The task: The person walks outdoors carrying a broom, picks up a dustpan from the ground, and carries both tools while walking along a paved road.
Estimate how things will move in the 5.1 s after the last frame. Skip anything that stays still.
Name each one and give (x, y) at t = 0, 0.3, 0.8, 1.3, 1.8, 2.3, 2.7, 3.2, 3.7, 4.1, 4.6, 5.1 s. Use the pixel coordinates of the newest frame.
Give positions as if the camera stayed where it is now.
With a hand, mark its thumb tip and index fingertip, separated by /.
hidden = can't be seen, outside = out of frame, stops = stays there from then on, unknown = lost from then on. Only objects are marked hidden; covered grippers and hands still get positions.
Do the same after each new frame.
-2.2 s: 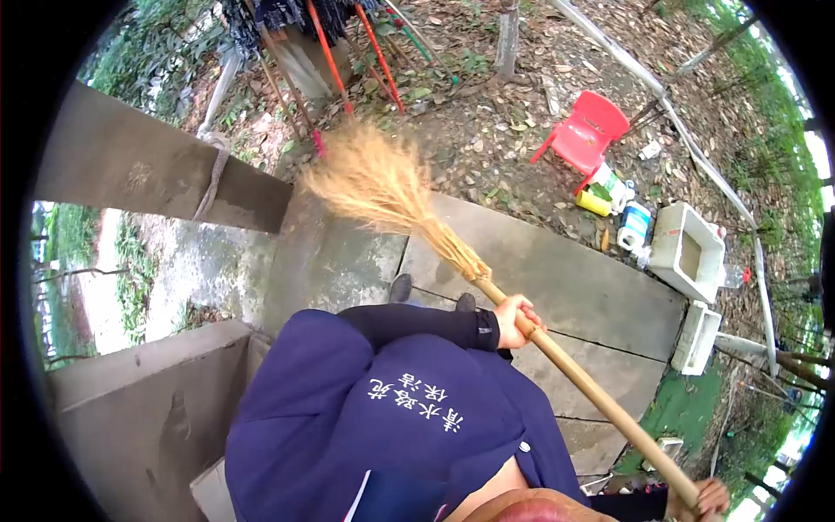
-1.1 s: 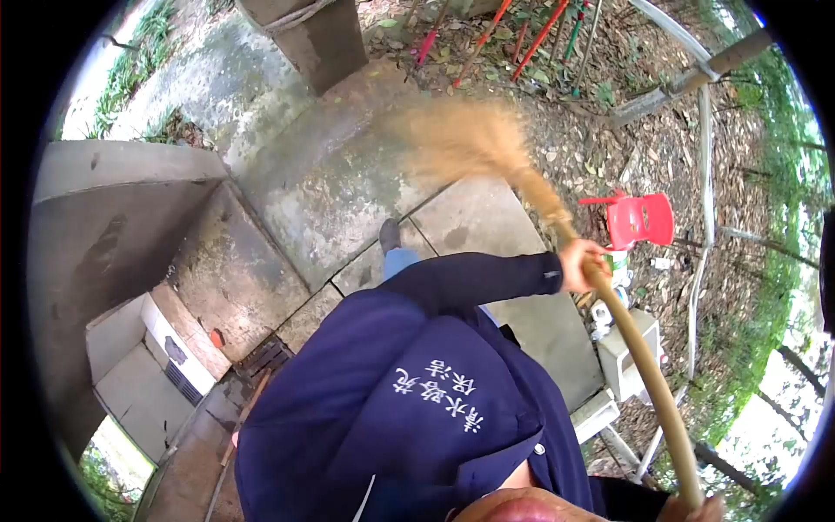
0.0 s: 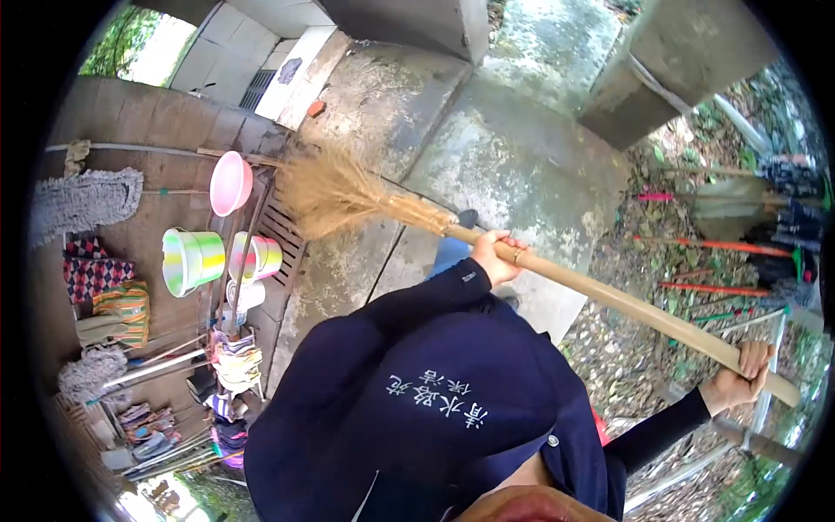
straw broom with bamboo handle: (451, 228) (416, 131) (521, 127) (491, 140) (593, 211) (660, 404) (635, 365) (628, 131) outside outside outside outside
left hand: (511, 230)/(506, 237) (475, 153)/(473, 158) (577, 136)/(581, 144) (537, 183)/(535, 186) (596, 259)/(595, 263) (644, 454)/(640, 457) (643, 428)/(639, 435) (663, 185)/(666, 190) (613, 3)/(612, 5) (617, 19)/(616, 20) outside outside
right hand: (769, 365)/(770, 357) (739, 225)/(744, 235) (809, 324)/(816, 315) (763, 363)/(762, 369) (696, 496)/(692, 502) outside outside unknown

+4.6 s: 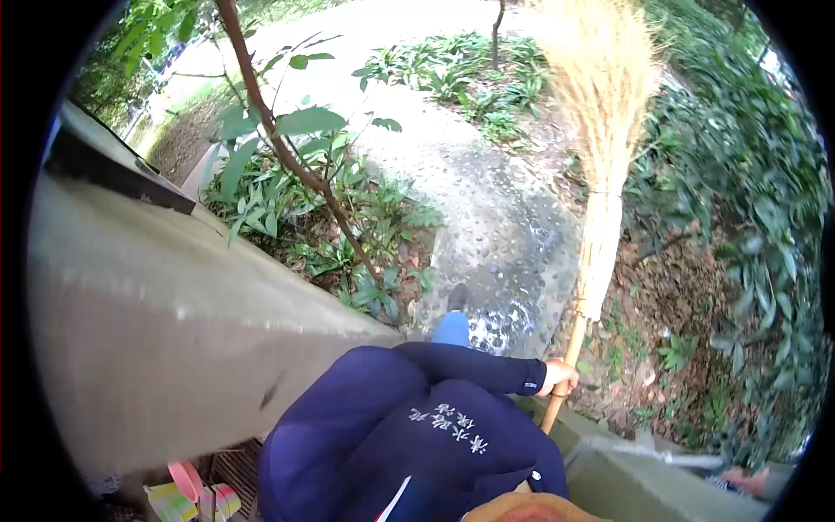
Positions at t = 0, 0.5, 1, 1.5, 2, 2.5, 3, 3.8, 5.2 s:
straw broom with bamboo handle: (586, 311) (562, 107) (469, 42) (401, 32) (329, 64) (284, 54) (269, 45) (241, 61) (190, 97)
left hand: (576, 381)/(574, 379) (556, 141)/(553, 139) (476, 37)/(475, 37) (417, 22)/(416, 24) (354, 50)/(357, 49) (290, 38)/(290, 39) (274, 39)/(274, 40) (245, 61)/(245, 62) (186, 95)/(185, 95)
right hand: (639, 379)/(632, 384) (565, 162)/(561, 164) (520, 83)/(517, 84) (497, 6)/(495, 8) (418, 7)/(418, 8) (361, 19)/(362, 19) outside (270, 15)/(271, 15) (167, 80)/(168, 80)

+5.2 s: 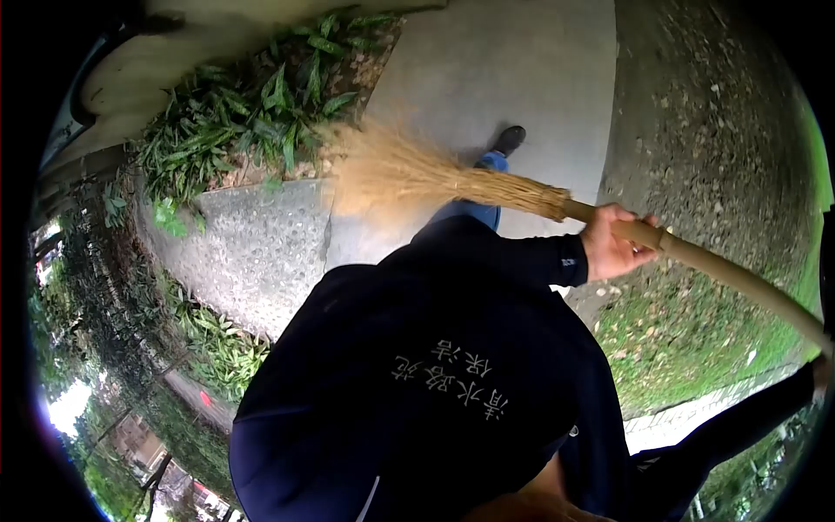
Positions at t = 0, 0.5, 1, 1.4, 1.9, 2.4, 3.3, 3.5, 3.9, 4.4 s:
straw broom with bamboo handle: (564, 206) (680, 16) hidden hidden hidden hidden hidden hidden hidden hidden

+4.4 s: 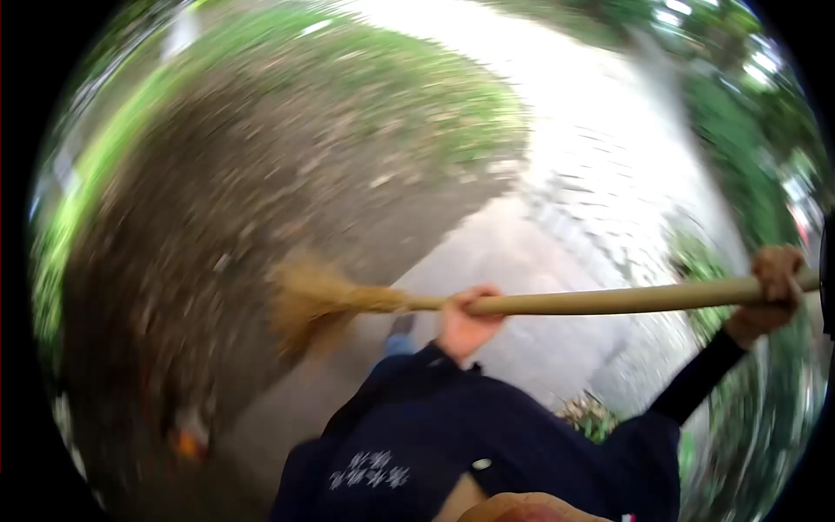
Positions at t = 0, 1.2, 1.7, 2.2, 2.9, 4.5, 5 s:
straw broom with bamboo handle: (407, 301) (631, 188) (677, 233) (692, 225) (650, 130) (684, 120) (682, 115)
left hand: (477, 295)/(483, 292) (615, 214)/(614, 214) (687, 250)/(684, 249) (688, 246)/(688, 248) (631, 144)/(630, 145) (676, 132)/(675, 132) unknown
right hand: (786, 274)/(788, 266) (712, 336)/(711, 338) (734, 369)/(733, 376) (768, 257)/(770, 265) (716, 224)/(717, 228) (735, 177)/(736, 181) unknown

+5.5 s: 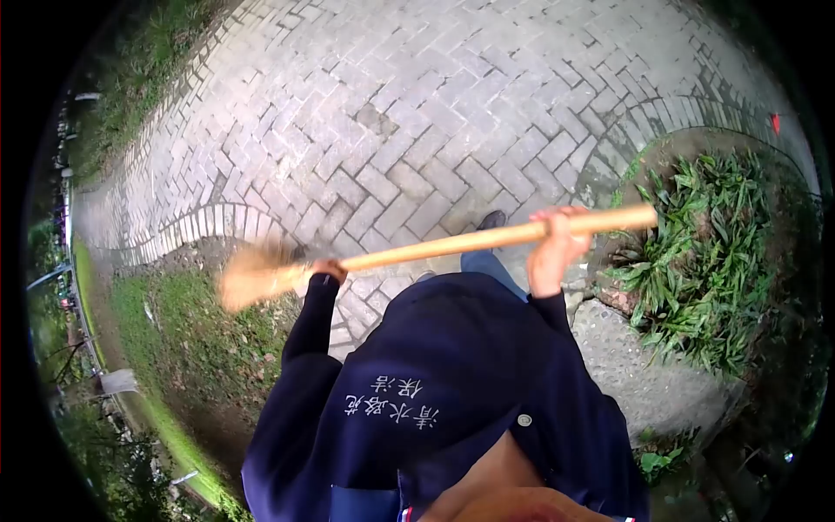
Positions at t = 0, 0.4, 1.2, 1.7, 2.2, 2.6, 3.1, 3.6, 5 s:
straw broom with bamboo handle: (314, 271) (377, 202) (675, 6) outside hidden hidden hidden hidden hidden
left hand: (341, 264)/(335, 266) (339, 218)/(341, 221) unknown
right hand: (564, 213)/(567, 210) (644, 96)/(645, 94) unknown

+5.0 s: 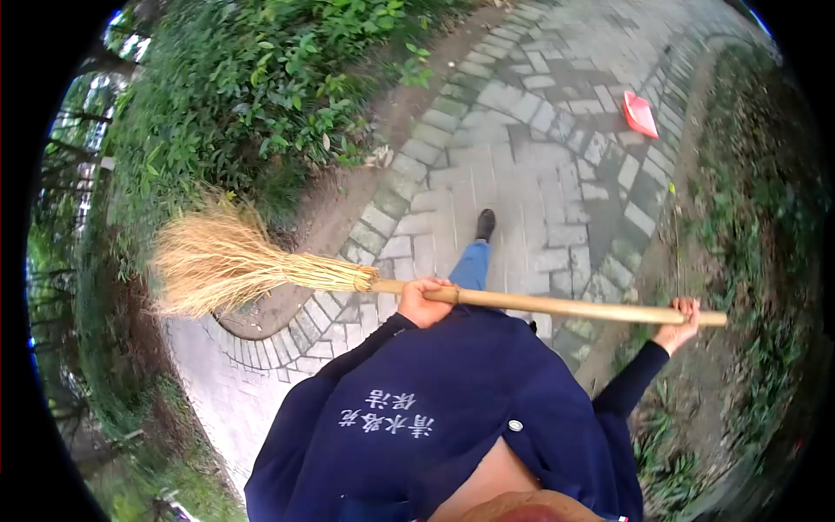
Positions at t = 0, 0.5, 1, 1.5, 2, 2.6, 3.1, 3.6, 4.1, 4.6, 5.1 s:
straw broom with bamboo handle: (372, 282) (462, 92) (487, 30) outside outside (680, 8) (702, 22) (703, 2) hidden hidden hidden
red long-handled dustpan: (639, 114) (639, 114) (639, 114) (639, 114) (639, 114) (639, 114) (682, 41) (684, 9) outside outside outside
left hand: (432, 282)/(429, 280) (518, 82)/(511, 75) (558, 9)/(550, 5) outside outside outside/(662, 5) (682, 43)/(678, 45) outside/(671, 2) outside stops
right hand: (697, 299)/(693, 311) (707, 259)/(703, 258) (678, 187)/(676, 190) (674, 108)/(679, 117) outside (690, 8)/(681, 9) (711, 29)/(704, 31) (708, 6)/(701, 5) unknown

